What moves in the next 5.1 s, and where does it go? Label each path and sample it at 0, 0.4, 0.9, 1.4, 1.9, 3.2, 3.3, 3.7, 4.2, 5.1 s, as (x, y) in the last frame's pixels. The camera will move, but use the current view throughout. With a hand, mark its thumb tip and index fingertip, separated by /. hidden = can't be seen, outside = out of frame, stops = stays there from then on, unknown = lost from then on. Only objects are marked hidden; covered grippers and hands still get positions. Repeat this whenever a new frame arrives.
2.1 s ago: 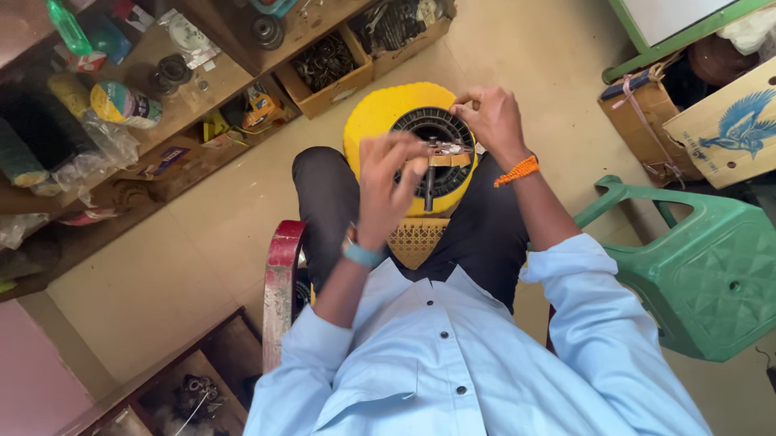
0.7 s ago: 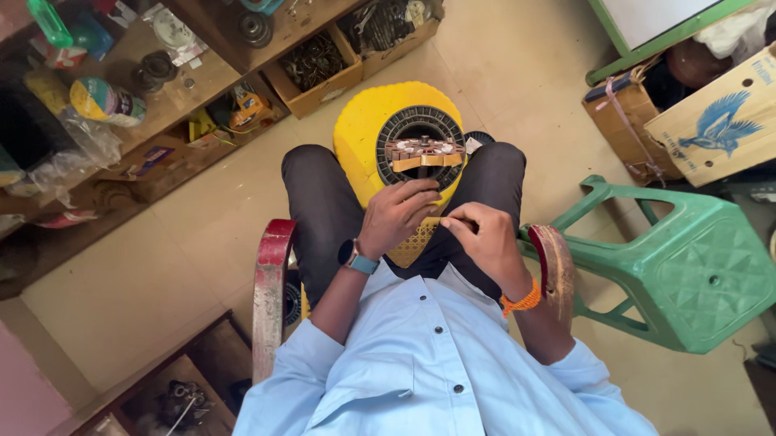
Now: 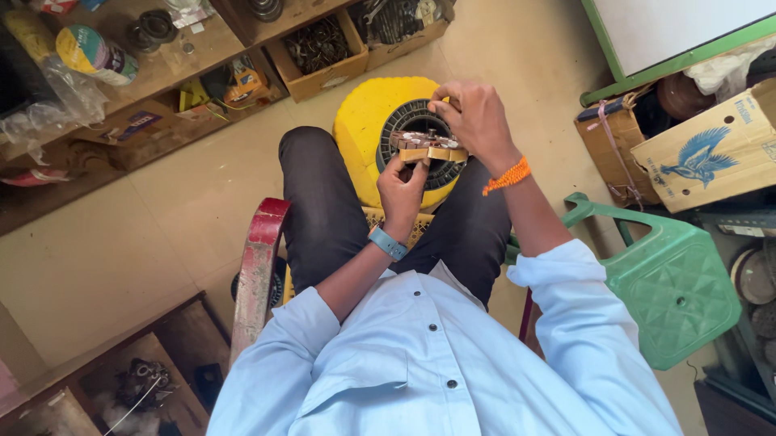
left hand: (429, 155)/(427, 151) (408, 162)/(407, 158) (429, 128)/(440, 140) (407, 174)/(412, 167) (420, 177)/(419, 174) (424, 115)/(441, 133) (425, 113)/(441, 135) (424, 107)/(439, 138) (422, 106)/(440, 138) (429, 195)/(432, 181)
right hand: (433, 104)/(438, 99) (457, 109)/(462, 104) (459, 173)/(462, 171) (436, 196)/(435, 191) (448, 143)/(449, 143) (457, 177)/(460, 173) (454, 180)/(457, 174) (454, 180)/(454, 171) (448, 191)/(443, 182) (438, 192)/(432, 188)

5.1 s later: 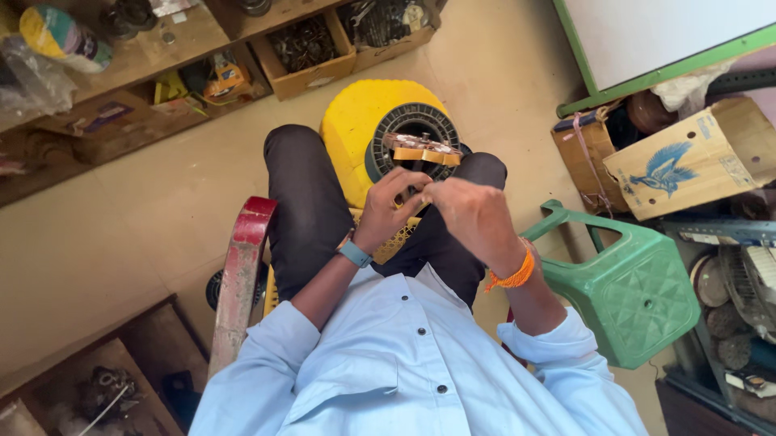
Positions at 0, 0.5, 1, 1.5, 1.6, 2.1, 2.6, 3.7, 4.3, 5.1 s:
left hand: (422, 197)/(425, 183) (421, 158)/(422, 159) (425, 149)/(433, 138) (416, 120)/(431, 144) (415, 117)/(429, 144) (423, 198)/(422, 188) (419, 170)/(416, 168) (424, 143)/(420, 148) (420, 148)/(438, 137) (406, 145)/(427, 149)
right hand: (433, 195)/(427, 190) (429, 116)/(432, 112) (472, 122)/(474, 119) (435, 190)/(437, 188) (425, 194)/(428, 190) (430, 217)/(433, 215) (437, 111)/(440, 110) (460, 182)/(465, 185) (459, 155)/(460, 160) (446, 175)/(446, 182)

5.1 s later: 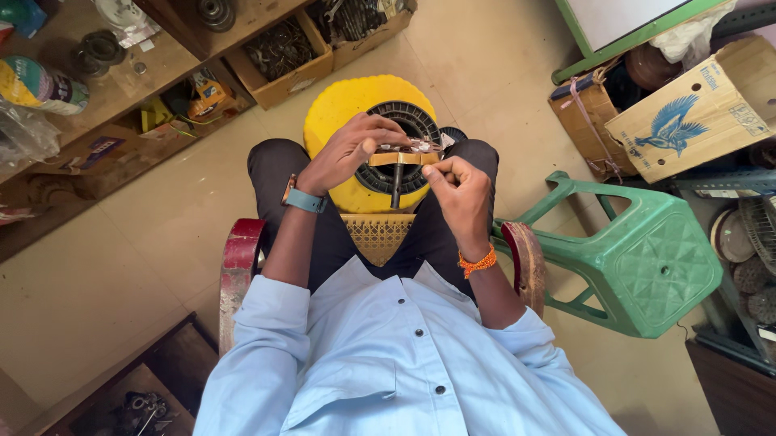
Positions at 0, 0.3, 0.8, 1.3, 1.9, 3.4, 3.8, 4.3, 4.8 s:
left hand: (378, 146)/(405, 144) (385, 133)/(409, 143) (407, 137)/(407, 145) (407, 169)/(409, 141) (395, 168)/(406, 144) (410, 165)/(408, 143) (391, 178)/(374, 143) (338, 179)/(345, 180) (393, 208)/(391, 204)
right hand: (428, 168)/(431, 174) (421, 181)/(423, 185) (401, 199)/(405, 200) (401, 220)/(399, 219) (419, 172)/(431, 148) (450, 164)/(450, 153) (420, 192)/(417, 182) (415, 191)/(412, 178) (402, 194)/(399, 184)

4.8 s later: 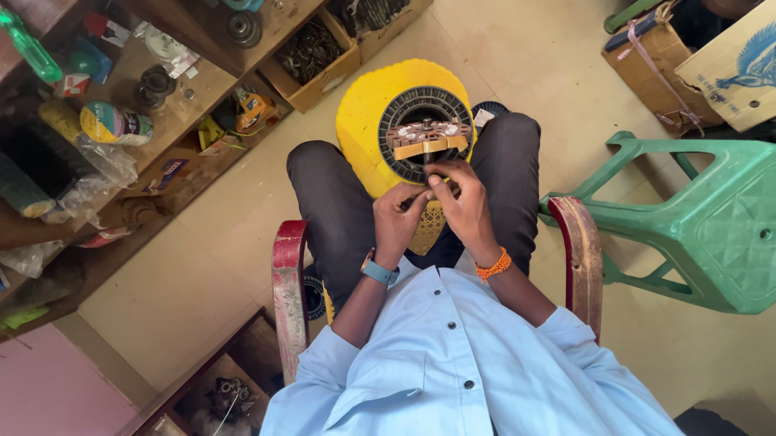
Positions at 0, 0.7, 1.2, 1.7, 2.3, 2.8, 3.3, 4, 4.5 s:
left hand: (427, 194)/(425, 189) (432, 183)/(432, 173) (427, 153)/(423, 161) (419, 174)/(416, 169) (395, 104)/(428, 125) (408, 113)/(412, 110) (429, 184)/(428, 175) (433, 155)/(434, 148) (431, 144)/(428, 144)
right hand: (434, 179)/(431, 169) (451, 198)/(449, 194) (426, 110)/(425, 104) (459, 90)/(459, 83) (466, 158)/(466, 155) (459, 190)/(458, 188) (452, 174)/(456, 172) (441, 85)/(442, 82) (437, 75)/(444, 69)

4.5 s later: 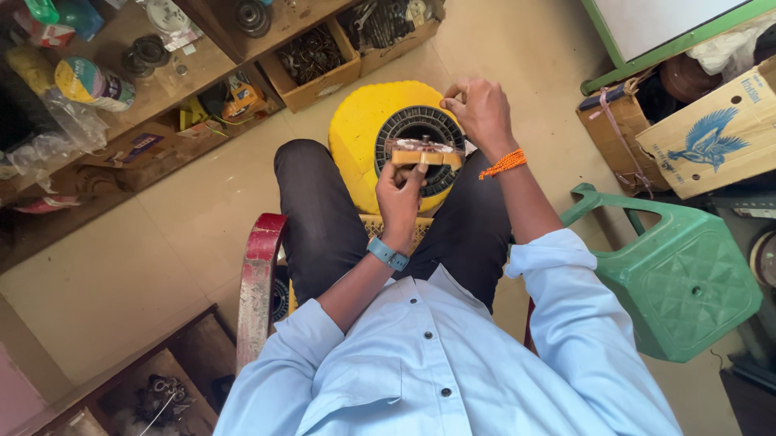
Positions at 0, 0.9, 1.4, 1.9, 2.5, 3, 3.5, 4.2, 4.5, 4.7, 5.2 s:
left hand: (423, 163)/(419, 163) (422, 133)/(424, 144) (403, 182)/(416, 176) (420, 182)/(413, 191) (428, 167)/(425, 170) (435, 196)/(429, 183) (423, 139)/(430, 150) (420, 186)/(423, 159) (436, 182)/(441, 140) (433, 178)/(439, 146) (436, 174)/(441, 154)
right hand: (438, 101)/(445, 97) (460, 197)/(462, 196) (431, 225)/(434, 226) (442, 157)/(446, 158) (442, 132)/(447, 128) (490, 120)/(495, 118) (459, 198)/(463, 195) (437, 208)/(439, 206) (454, 204)/(459, 206) (442, 211)/(448, 212) (428, 224)/(433, 220)

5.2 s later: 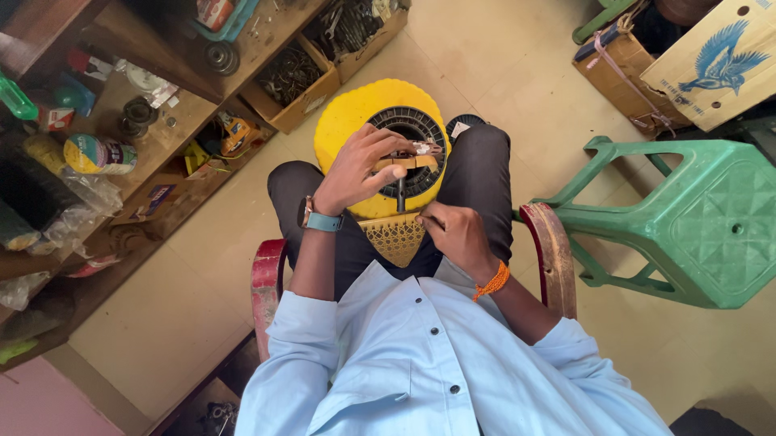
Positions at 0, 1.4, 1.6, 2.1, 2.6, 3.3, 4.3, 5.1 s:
left hand: (408, 170)/(412, 147) (404, 175)/(405, 171) (398, 175)/(398, 170) (388, 155)/(380, 143) (409, 148)/(410, 142) (373, 113)/(372, 106) (406, 176)/(409, 167) (381, 176)/(380, 173)
right hand: (419, 218)/(423, 213) (408, 118)/(412, 117) (418, 114)/(424, 113) (430, 100)/(433, 98) (436, 182)/(439, 184) (405, 201)/(397, 196) (413, 125)/(412, 122) (450, 107)/(455, 104)

